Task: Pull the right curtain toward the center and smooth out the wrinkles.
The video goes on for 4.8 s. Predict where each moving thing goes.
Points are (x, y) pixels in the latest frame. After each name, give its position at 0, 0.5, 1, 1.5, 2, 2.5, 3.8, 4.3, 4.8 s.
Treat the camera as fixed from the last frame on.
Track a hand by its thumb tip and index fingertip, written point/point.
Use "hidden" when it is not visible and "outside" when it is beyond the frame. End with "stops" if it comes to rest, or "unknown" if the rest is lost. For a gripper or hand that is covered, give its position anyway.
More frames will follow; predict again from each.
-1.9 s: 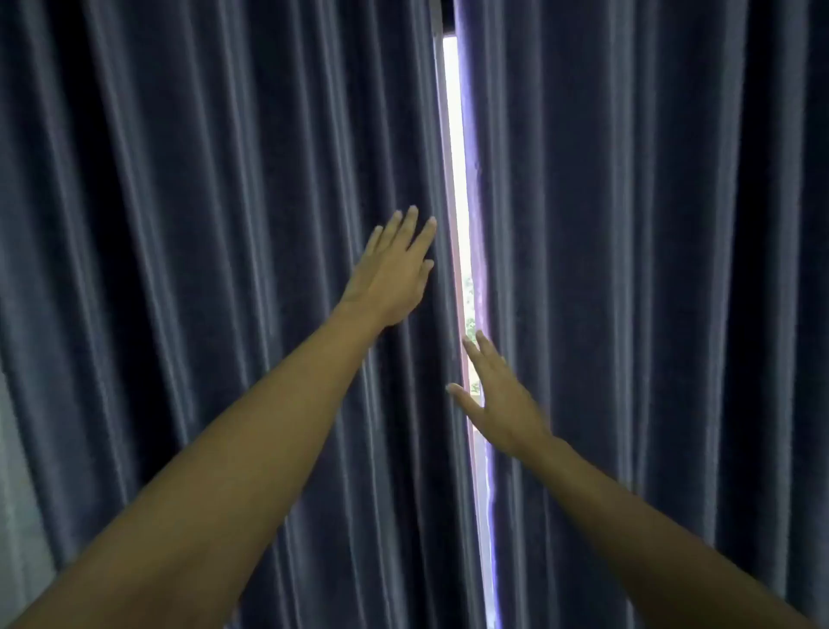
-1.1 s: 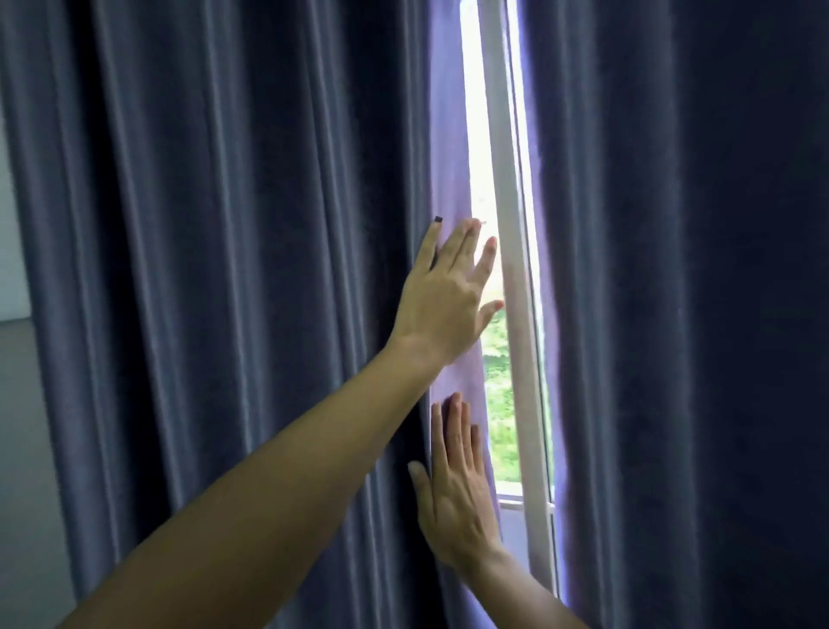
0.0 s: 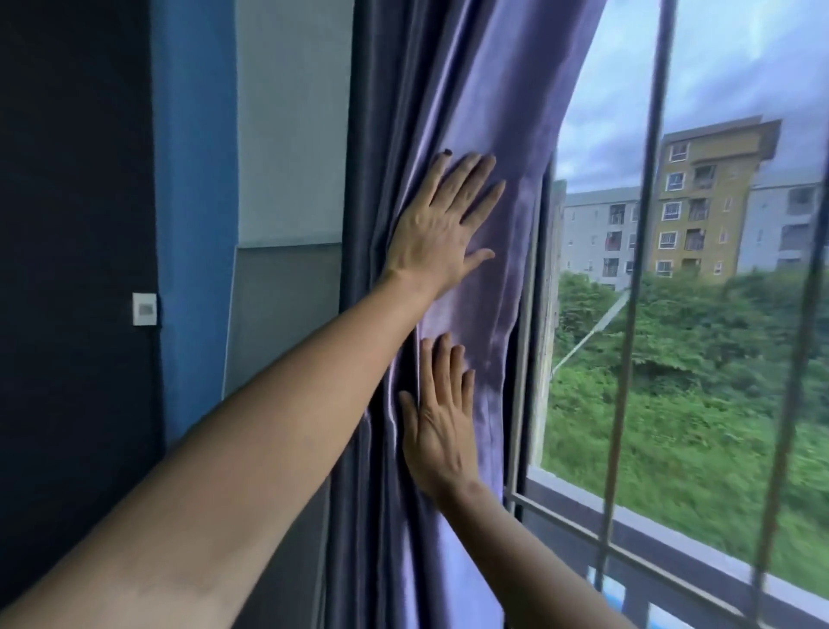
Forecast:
purple satin curtain: (440, 305) (356, 300) (364, 307) (393, 313) hidden hidden hidden hidden hidden
left hand: (498, 245)/(502, 171) (372, 243)/(369, 185) (384, 259)/(384, 202) (432, 221)/(425, 210) outside unknown
right hand: (408, 388)/(430, 338) (315, 358)/(328, 319) (323, 373)/(336, 335) (416, 423)/(424, 378) outside unknown

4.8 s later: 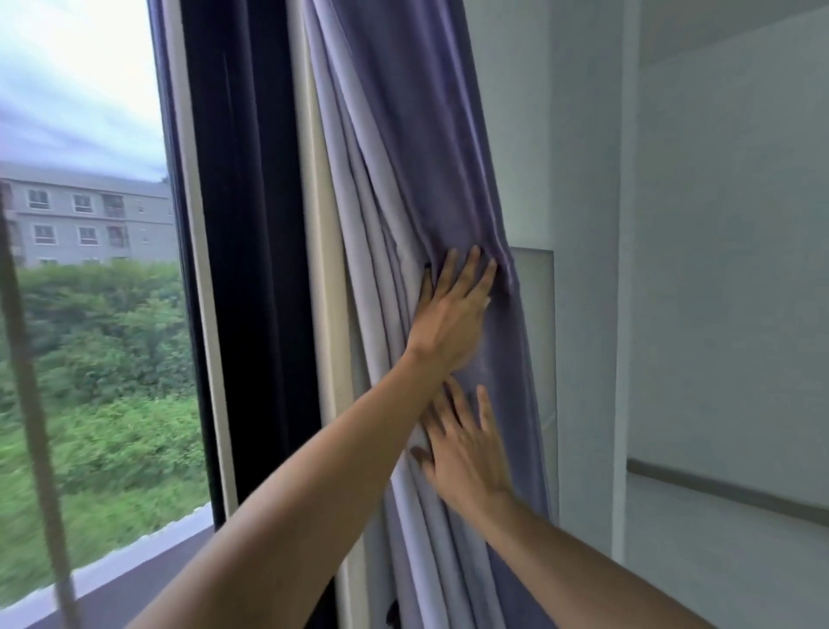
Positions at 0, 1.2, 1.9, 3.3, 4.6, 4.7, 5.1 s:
purple satin curtain: (440, 311) (392, 492) outside (359, 570) (346, 606) (345, 610) (348, 588)
left hand: (479, 298)/(487, 258) (332, 401)/(348, 329) outside outside/(78, 621) outside/(150, 604) outside/(160, 599) outside/(212, 588)
right hand: (416, 457)/(428, 398) outside/(353, 532) outside (351, 553)/(409, 450) outside outside outside

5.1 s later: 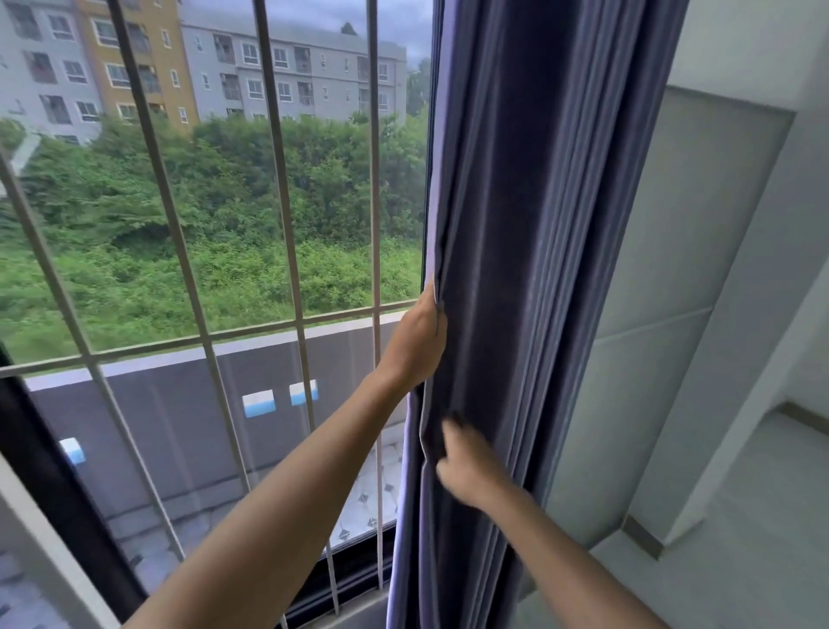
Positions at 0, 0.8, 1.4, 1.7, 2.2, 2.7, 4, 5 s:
purple satin curtain: (512, 298) (512, 318) (512, 329) (513, 323) (508, 296) (512, 300) (503, 297) (496, 306)
left hand: (434, 304)/(443, 276) (424, 304)/(437, 281) (455, 304)/(444, 279) (473, 312)/(442, 281) (427, 331)/(429, 282) (428, 324)/(431, 279) (449, 307)/(436, 280) (416, 343)/(420, 279)
right hand: (447, 451)/(440, 410) (472, 366)/(474, 365) (454, 460)/(449, 449) (450, 468)/(439, 462) (543, 288)/(559, 242) (487, 378)/(483, 363) (441, 431)/(437, 421) (521, 365)/(553, 341)

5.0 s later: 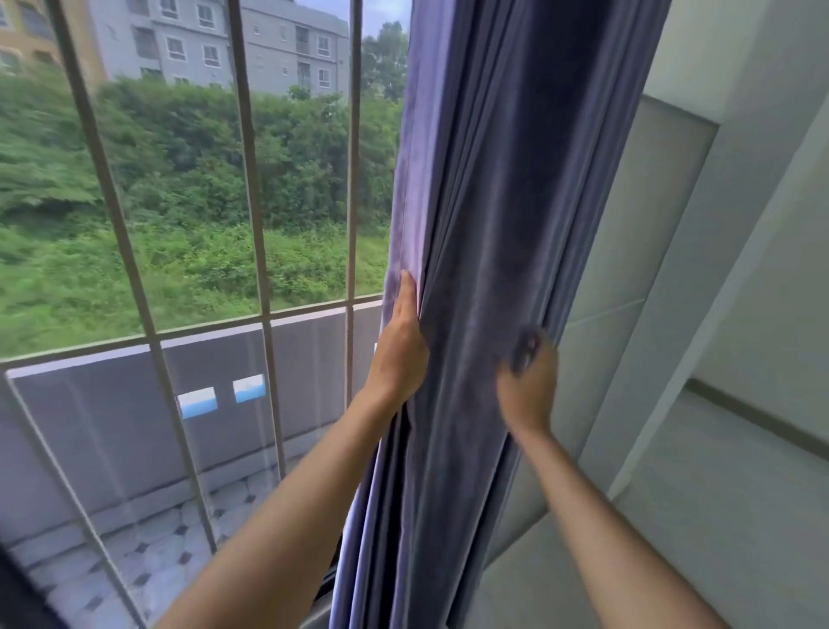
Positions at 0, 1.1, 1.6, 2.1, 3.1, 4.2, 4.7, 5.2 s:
purple satin curtain: (479, 298) (481, 304) (490, 293) (478, 292) (472, 272) (471, 283) (483, 295) (486, 311)
left hand: (396, 337)/(400, 270) (459, 309)/(426, 272) (442, 326)/(438, 275) (442, 330)/(440, 279) (477, 330)/(461, 279) (477, 336)/(467, 286) (492, 364)/(462, 330) (491, 416)/(457, 370)
right hand: (501, 358)/(530, 333) (432, 449)/(423, 422) (435, 457)/(431, 420) (502, 363)/(509, 345) (434, 465)/(436, 477) (474, 441)/(470, 448) (470, 444)/(465, 445) (475, 448)/(473, 451)

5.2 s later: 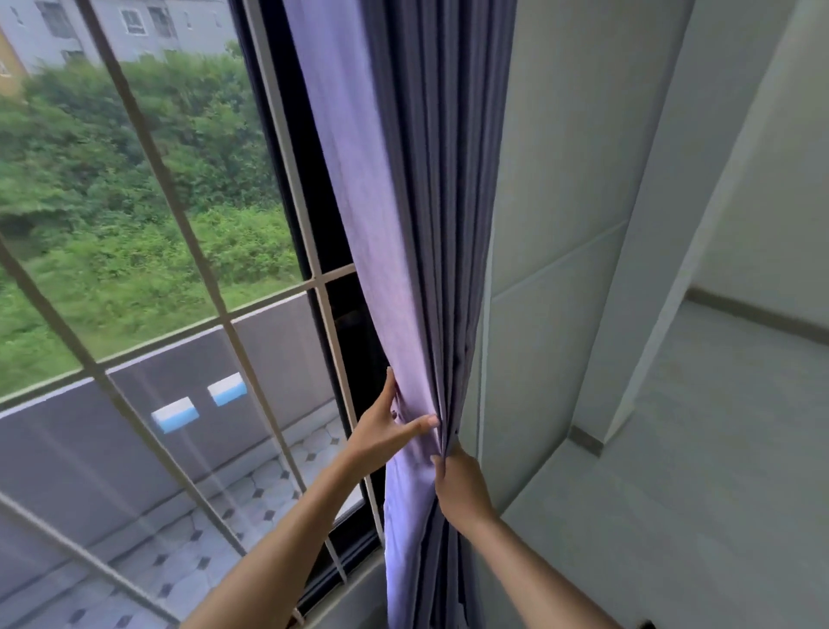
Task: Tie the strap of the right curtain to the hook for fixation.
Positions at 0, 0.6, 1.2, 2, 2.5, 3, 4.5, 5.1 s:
purple satin curtain: (425, 285) (424, 293) (435, 284) (421, 284) (411, 283) (413, 284) (412, 290) (404, 295)
purple fabric tieback strap: (435, 455) (435, 455) (435, 455) (435, 455) (435, 455) (435, 455) (435, 455) (453, 408)
left hand: (440, 419)/(401, 362) (448, 410)/(443, 400) (462, 378)/(450, 355) (451, 387)/(436, 369) (440, 396)/(424, 378) (437, 393)/(417, 373) (429, 384)/(417, 385) (422, 379)/(421, 397)
right hand: (434, 451)/(435, 452) (439, 447)/(448, 429) (447, 415)/(476, 368) (434, 412)/(436, 403) (423, 409)/(424, 408) (424, 411)/(418, 413) (418, 418)/(427, 409) (462, 418)/(459, 406)

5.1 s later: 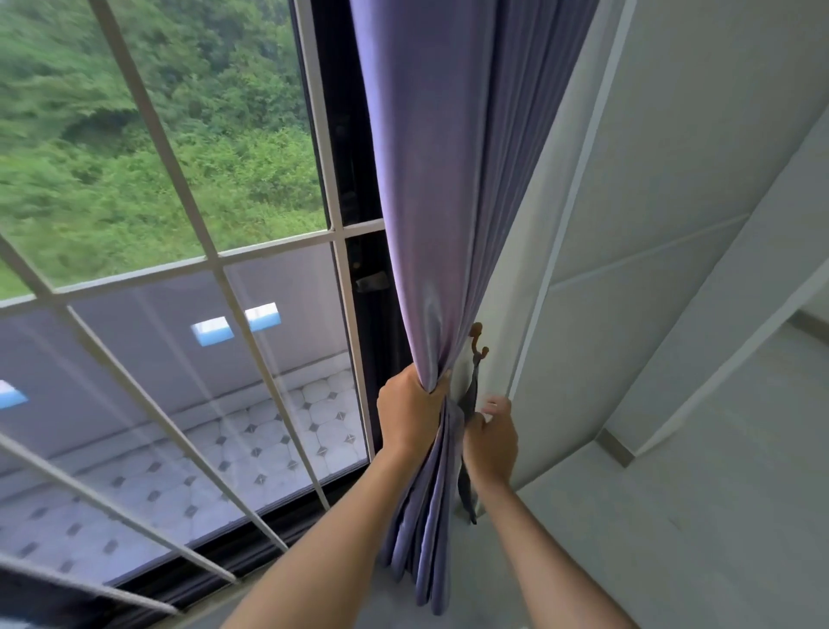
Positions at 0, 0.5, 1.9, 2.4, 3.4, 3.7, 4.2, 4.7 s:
purple satin curtain: (440, 266) (436, 268) (436, 245) (441, 243) (445, 252) (459, 256) (462, 255) (488, 258)
purple fabric tieback strap: (466, 434) (465, 406) (422, 459) (444, 406) (447, 403) (410, 438) (416, 423) (387, 381)
left hand: (443, 369)/(436, 393) (440, 369)/(435, 390) (439, 367)/(431, 378) (445, 373)/(431, 380) (454, 377)/(438, 380) (451, 395)/(445, 383) (411, 480)/(436, 436) (429, 404)/(446, 373)
right hand: (481, 417)/(481, 403) (469, 387)/(470, 395) (442, 437)/(429, 424) (419, 410)/(437, 404) (435, 402)/(445, 396) (440, 408)/(453, 393) (450, 416)/(459, 389) (454, 414)/(472, 403)

